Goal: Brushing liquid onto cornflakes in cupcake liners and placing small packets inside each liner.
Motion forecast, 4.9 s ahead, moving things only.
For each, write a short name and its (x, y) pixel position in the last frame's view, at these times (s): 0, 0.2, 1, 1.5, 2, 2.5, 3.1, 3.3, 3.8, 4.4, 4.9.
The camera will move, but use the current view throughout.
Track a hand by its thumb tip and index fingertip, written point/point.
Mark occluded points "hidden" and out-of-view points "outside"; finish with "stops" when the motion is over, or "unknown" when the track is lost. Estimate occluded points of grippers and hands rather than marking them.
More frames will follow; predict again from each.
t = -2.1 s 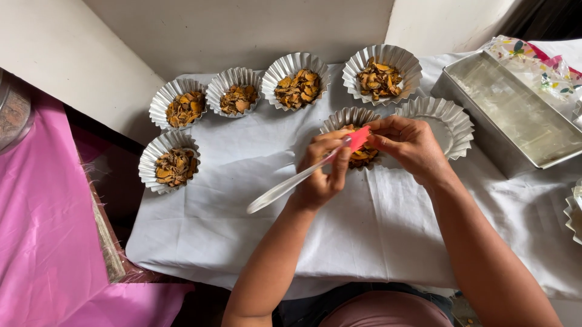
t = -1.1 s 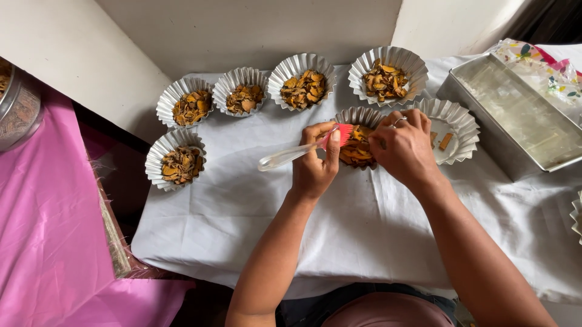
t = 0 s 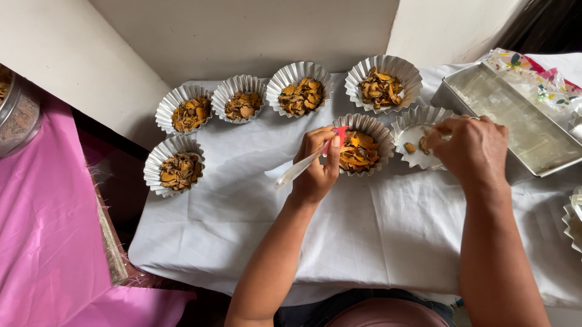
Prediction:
red silicone brush with clear handle: (312, 158) (306, 154) (301, 154) (313, 170) (308, 162) (304, 164) (302, 157) (299, 157) (302, 157) (311, 155) (302, 156)
long orange dried slice: hidden hidden hidden (368, 137) (422, 146) (433, 154) (433, 154) (433, 154) (433, 154) hidden hidden
left hand: (335, 143)/(332, 136) (331, 135)/(327, 133) (330, 135)/(325, 134) (347, 148)/(343, 147) (334, 143)/(330, 136) (332, 140)/(330, 138) (326, 135)/(324, 133) (325, 138)/(324, 132) (331, 136)/(327, 134) (337, 139)/(335, 137) (329, 136)/(324, 133)
right hand: (431, 131)/(433, 140) (384, 137)/(381, 131) (354, 155)/(359, 150) (361, 140)/(359, 135) (432, 143)/(430, 139) (362, 159)/(366, 156) (378, 125)/(374, 127) (421, 133)/(429, 139) (362, 162)/(366, 161) (370, 142)/(364, 137) (392, 144)/(382, 138)

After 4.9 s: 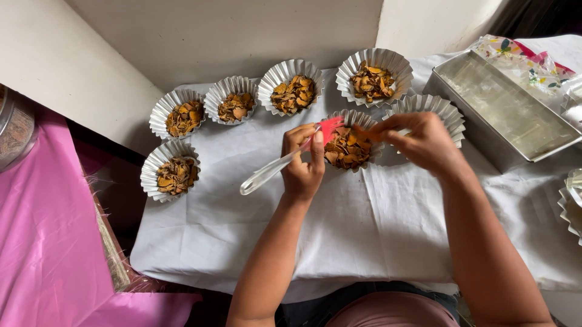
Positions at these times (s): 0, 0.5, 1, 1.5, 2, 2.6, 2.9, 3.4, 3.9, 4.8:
red silicone brush with clear handle: (293, 156) (293, 156) (285, 161) (317, 183) (311, 163) (304, 158) (288, 164) (291, 172) (292, 154) (303, 162)
orange dried strip: (366, 134) (431, 145) hidden hidden hidden hidden hidden hidden hidden hidden
left hand: (319, 135)/(314, 132) (321, 134)/(316, 131) (317, 138)/(312, 134) (345, 152)/(342, 148) (334, 144)/(331, 137) (328, 137)/(325, 135) (318, 139)/(314, 137) (317, 142)/(314, 140) (319, 137)/(317, 132) (328, 140)/(326, 137)
right hand: (383, 139)/(373, 133) (357, 159)/(353, 149) (353, 141)/(352, 136) (352, 133)/(356, 131) (416, 130)/(425, 127) (345, 164)/(352, 161) (347, 137)/(349, 140) (344, 129)/(344, 134) (408, 127)/(422, 139) (346, 139)/(349, 142)

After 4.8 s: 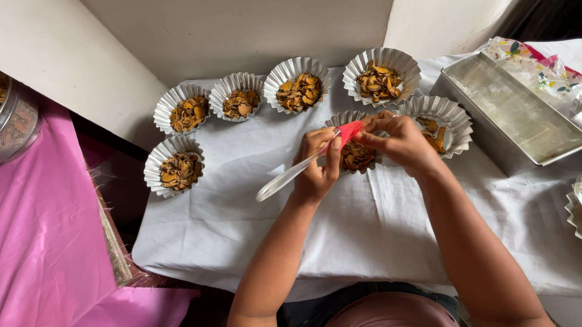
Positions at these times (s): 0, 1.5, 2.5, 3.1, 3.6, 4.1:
red silicone brush with clear handle: (311, 160) (306, 156) (292, 148) (306, 148) (306, 146) (297, 143)
left hand: (337, 138)/(334, 135) (334, 137)/(332, 136) (319, 128)/(317, 126) (338, 137)/(336, 138) (338, 136)/(336, 137) (325, 129)/(323, 128)
right hand: (354, 138)/(356, 141) (354, 140)/(358, 143) (351, 149)/(355, 144) (358, 126)/(361, 125) (397, 114)/(399, 108) (370, 145)/(370, 147)

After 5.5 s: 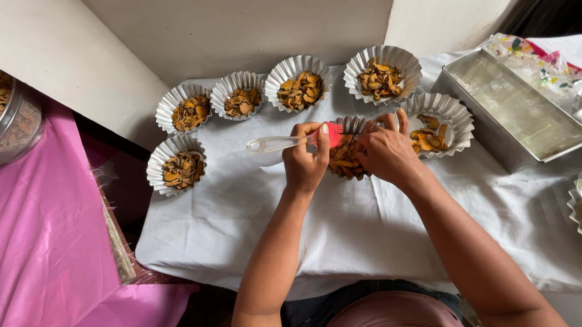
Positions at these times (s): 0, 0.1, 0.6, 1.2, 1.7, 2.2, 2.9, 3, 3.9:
red silicone brush with clear handle: (296, 141) (296, 141) (296, 141) (291, 157) (306, 154) (314, 151) (292, 147) (293, 148) (311, 146)
round orange dried slice: hidden hidden hidden (351, 131) (357, 125) (383, 106) (420, 123) stops
left hand: (324, 127)/(322, 128) (324, 127)/(322, 128) (325, 128)/(322, 128) (320, 133)/(314, 128) (336, 133)/(333, 133) (343, 140)/(340, 139) (319, 127)/(318, 126) (321, 127)/(318, 126) (341, 137)/(337, 137)
right hand: (359, 157)/(363, 155) (359, 157)/(363, 156) (355, 160)/(360, 154) (350, 132)/(349, 128) (351, 127)/(352, 124) (383, 108)/(382, 103) (343, 163)/(341, 153) (341, 169)/(340, 155) (360, 137)/(354, 124)

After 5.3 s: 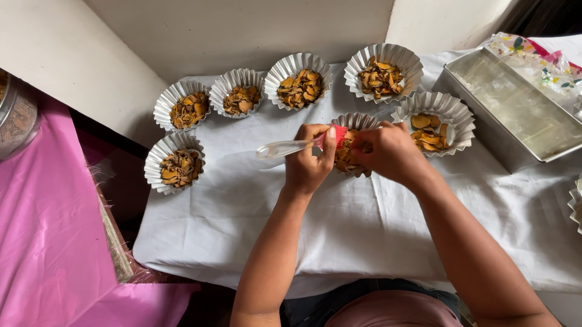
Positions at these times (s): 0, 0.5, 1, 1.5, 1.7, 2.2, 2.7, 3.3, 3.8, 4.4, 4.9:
red silicone brush with clear handle: (302, 145) (313, 151) (313, 148) (296, 148) (295, 147) (300, 152) (304, 145) (301, 145) (283, 153) (305, 156) (297, 149)
left hand: (332, 131)/(330, 131) (345, 141)/(343, 139) (341, 139)/(338, 137) (324, 129)/(325, 128) (326, 129)/(325, 127) (330, 132)/(328, 132) (336, 133)/(332, 131) (332, 129)/(328, 129) (314, 129)/(311, 125) (336, 135)/(332, 133) (328, 132)/(325, 127)
right hand: (351, 155)/(358, 151) (357, 125)/(361, 125) (424, 108)/(427, 111) (354, 155)/(361, 156) (358, 149)/(362, 147) (366, 125)/(371, 127) (437, 121)/(447, 117) (354, 164)/(369, 158) (362, 138)/(362, 129) (369, 124)/(361, 126) (390, 134)/(394, 121)

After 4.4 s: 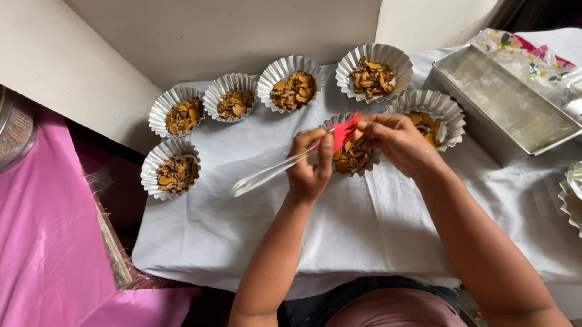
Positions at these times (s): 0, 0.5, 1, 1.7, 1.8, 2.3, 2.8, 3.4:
red silicone brush with clear handle: (297, 158) (289, 151) (291, 148) (294, 149) (292, 144) (286, 143) (274, 154) (267, 153)
left hand: (328, 136)/(324, 134) (319, 134)/(317, 129) (320, 129)/(318, 128) (324, 134)/(320, 129) (319, 130)/(316, 127) (312, 125)/(310, 124) (301, 130)/(297, 127) (295, 131)/(294, 130)
right hand: (360, 124)/(353, 126) (382, 133)/(386, 120) (354, 154)/(360, 151) (405, 120)/(413, 121) (424, 126)/(432, 128) (346, 140)/(353, 143) (346, 136)/(344, 131) (349, 130)/(344, 125)

